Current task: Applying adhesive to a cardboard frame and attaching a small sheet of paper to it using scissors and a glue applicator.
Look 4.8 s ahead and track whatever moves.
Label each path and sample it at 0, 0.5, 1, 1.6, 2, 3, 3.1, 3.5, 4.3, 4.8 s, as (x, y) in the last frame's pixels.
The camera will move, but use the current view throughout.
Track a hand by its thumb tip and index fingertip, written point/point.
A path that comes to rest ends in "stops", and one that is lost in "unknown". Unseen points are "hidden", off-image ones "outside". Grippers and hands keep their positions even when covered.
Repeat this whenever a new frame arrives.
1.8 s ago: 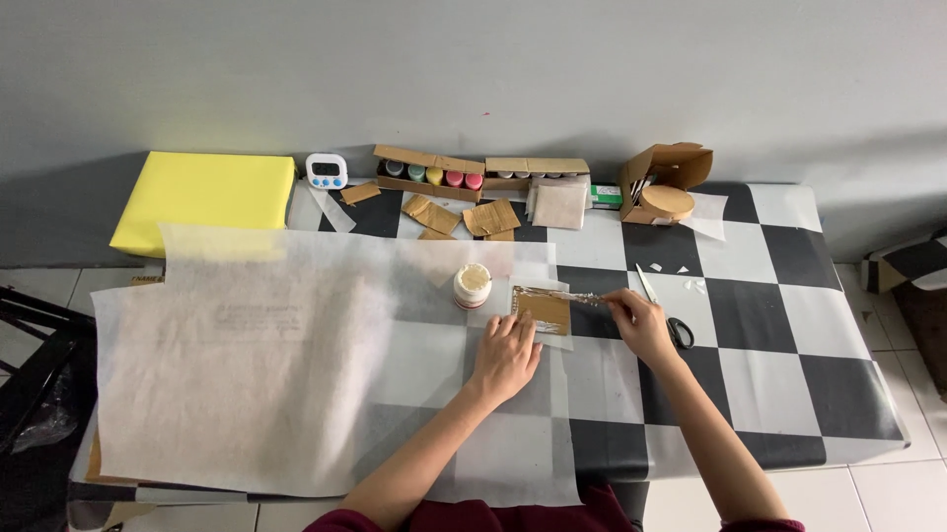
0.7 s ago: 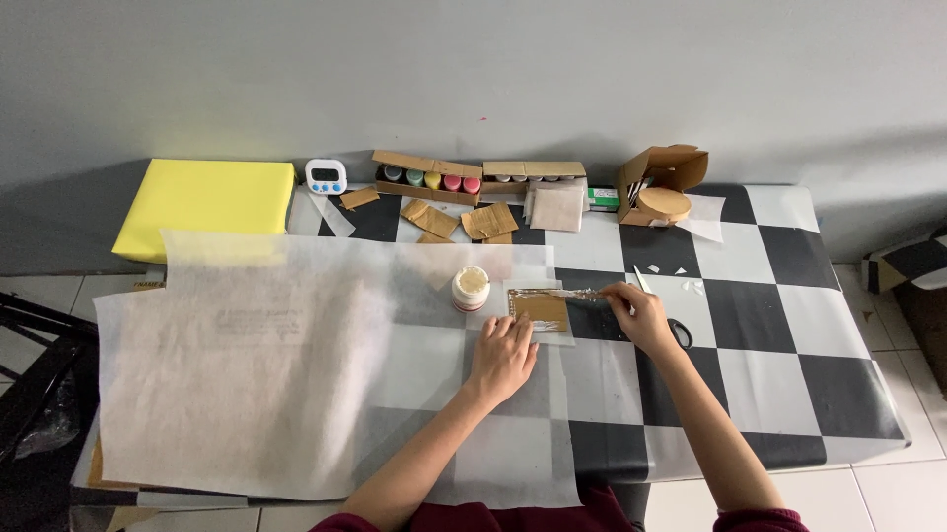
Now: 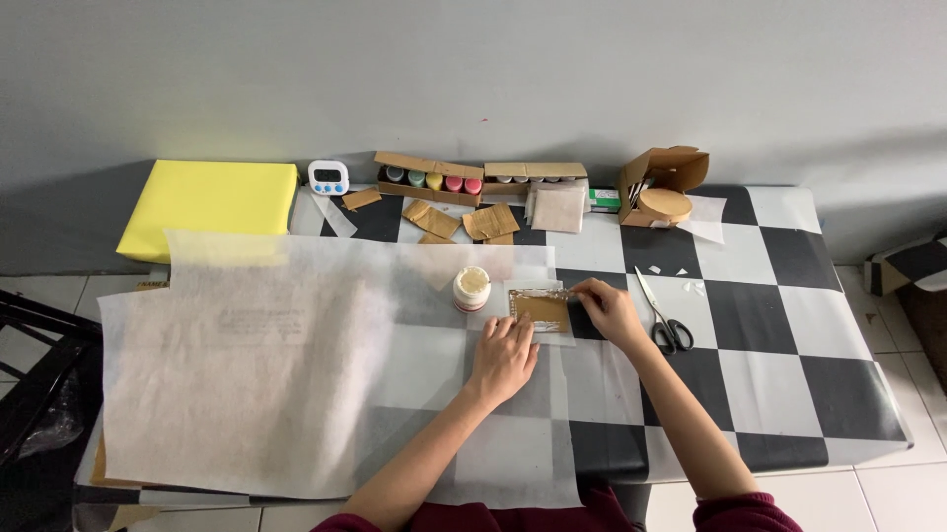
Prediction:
wooden glue applicator stick: (556, 294) (551, 288) (547, 292) (527, 262) (476, 278) (480, 270) (487, 263) (542, 256) (591, 317) (591, 316)
right hand: (581, 297)/(573, 291) (580, 291)/(572, 287) (574, 293)/(567, 289) (542, 259)/(542, 254) (478, 276)/(478, 276) (488, 258)/(485, 262) (503, 247)/(497, 251) (579, 259)/(570, 255) (615, 330)/(615, 323) (607, 330)/(605, 325)

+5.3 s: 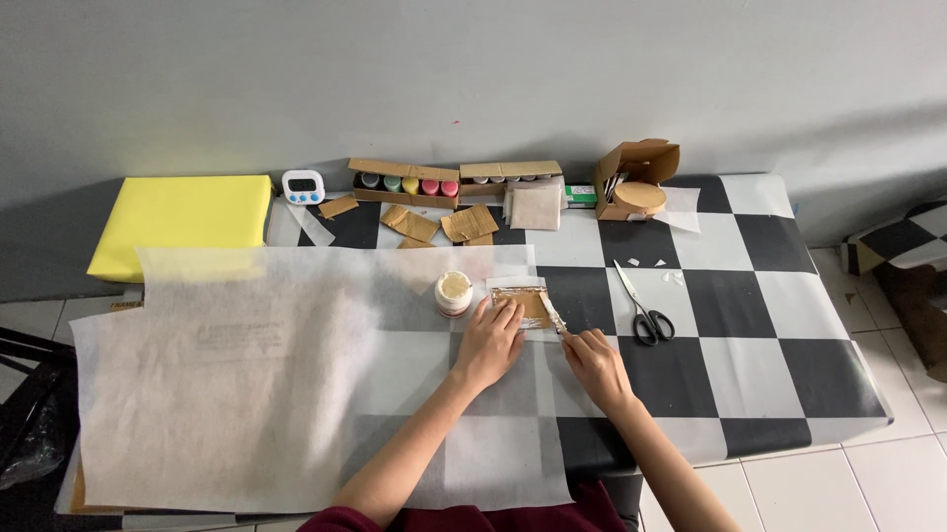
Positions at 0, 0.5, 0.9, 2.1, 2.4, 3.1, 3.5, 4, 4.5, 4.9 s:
wooden glue applicator stick: (556, 318) (557, 338) (559, 317) (559, 315) (554, 329) (574, 314) (565, 308) (555, 322) (565, 341) (507, 286)
right hand: (567, 343)/(565, 341) (569, 364)/(566, 363) (569, 337)/(567, 335) (567, 332)/(564, 332) (566, 355)/(567, 363) (593, 335)/(592, 325) (578, 324)/(577, 320) (561, 347)/(556, 337) (578, 366)/(574, 355) (537, 289)/(530, 285)

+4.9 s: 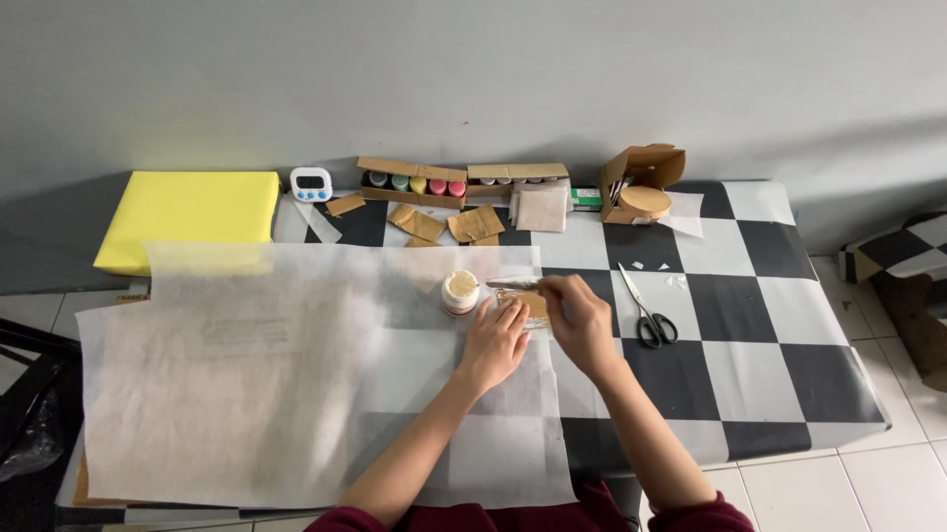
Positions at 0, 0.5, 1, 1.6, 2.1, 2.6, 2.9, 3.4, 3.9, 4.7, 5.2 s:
wooden glue applicator stick: (516, 285) (461, 285) (467, 269) (458, 287) (477, 263) (460, 281) (458, 283) (455, 282) (466, 269) (557, 280) (574, 305)
right hand: (547, 289)/(540, 285) (468, 281)/(464, 283) (475, 259)/(474, 265) (462, 281)/(463, 288) (501, 251)/(490, 253) (471, 273)/(462, 277) (461, 273)/(457, 275) (458, 276)/(457, 282) (480, 253)/(472, 257) (594, 283)/(580, 282) (598, 317)/(593, 307)

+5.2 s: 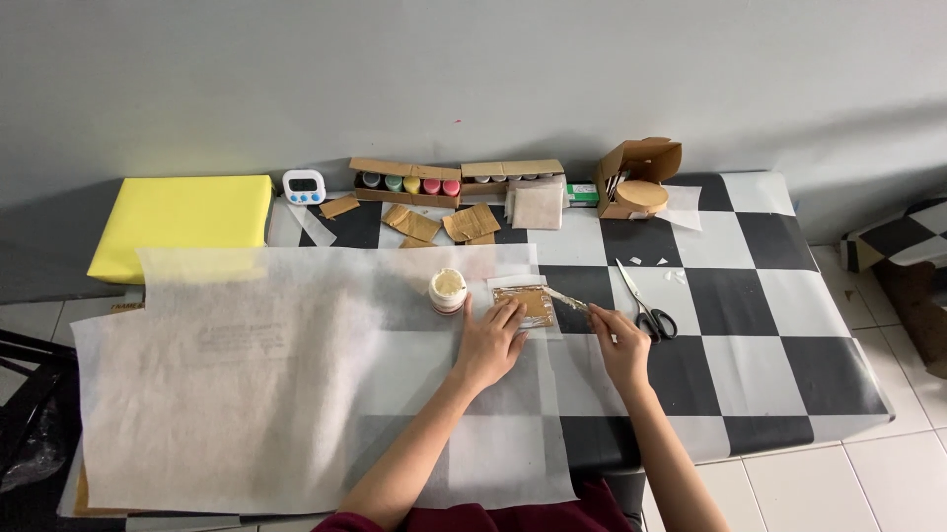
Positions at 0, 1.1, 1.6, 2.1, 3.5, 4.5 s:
wooden glue applicator stick: (571, 301) (569, 323) (563, 310) (565, 332) (571, 313) (572, 322)
right hand: (595, 313)/(590, 303) (588, 344)/(581, 336) (579, 334)/(575, 329) (591, 359)/(580, 350) (594, 334)/(585, 323) (595, 345)/(582, 332)

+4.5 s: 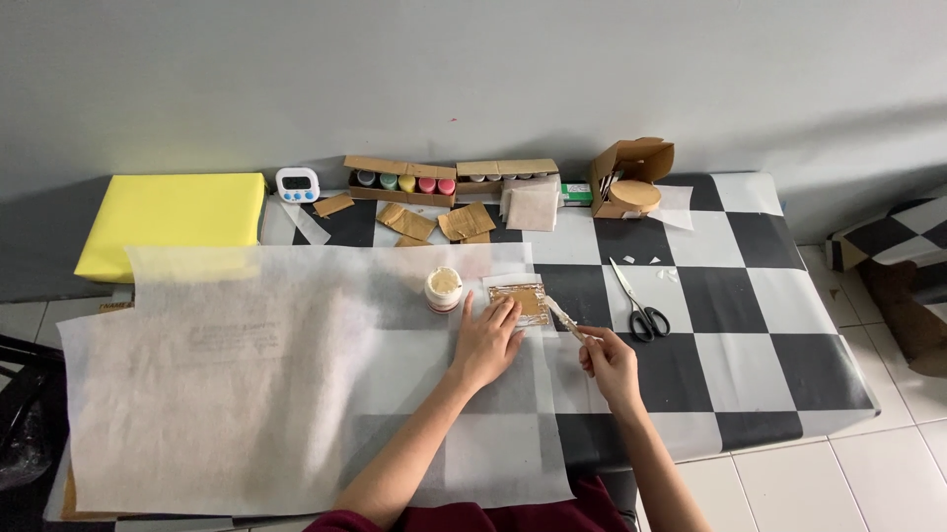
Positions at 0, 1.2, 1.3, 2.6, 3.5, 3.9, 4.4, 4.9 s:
wooden glue applicator stick: (567, 321) (575, 325) (574, 321) (556, 335) (554, 338) (551, 325) (553, 345) (487, 275)
right hand: (590, 344)/(577, 331) (581, 349)/(576, 340) (580, 347)/(575, 343) (568, 374)/(556, 364) (568, 374)/(556, 365) (562, 353)/(555, 348) (570, 382)/(556, 373) (515, 276)/(505, 272)

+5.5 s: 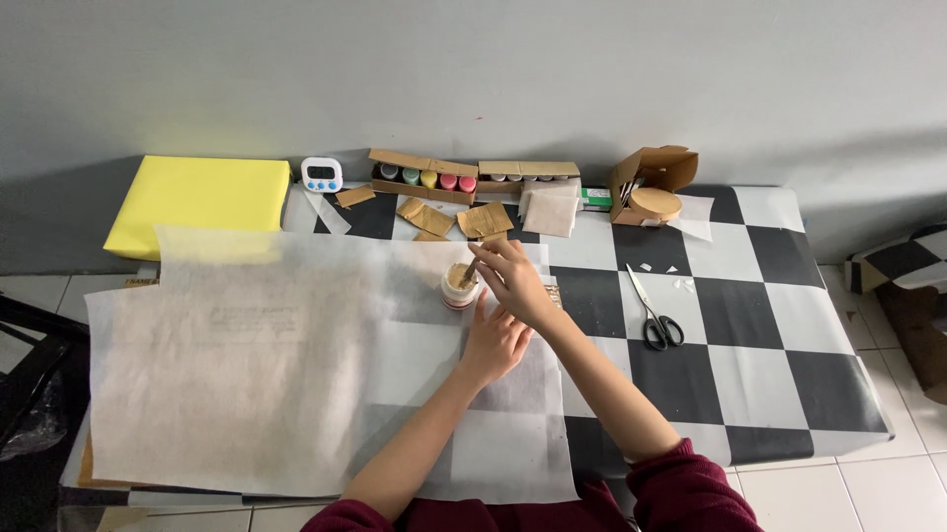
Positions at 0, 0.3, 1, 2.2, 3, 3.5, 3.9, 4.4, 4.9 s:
left hand: (529, 328)/(535, 314) (533, 327)/(537, 300) (519, 335)/(511, 289) (520, 331)/(508, 278) (520, 331)/(508, 279) (520, 332)/(509, 279) (524, 332)/(507, 278) (514, 290)/(513, 279) (508, 297)/(505, 297)
right hand: (478, 265)/(473, 251) (547, 262)/(538, 248) (548, 339)/(554, 285) (552, 325)/(559, 280) (552, 324)/(557, 280) (551, 326)/(559, 283) (544, 330)/(568, 299) (554, 343)/(579, 313) (562, 338)/(581, 307)

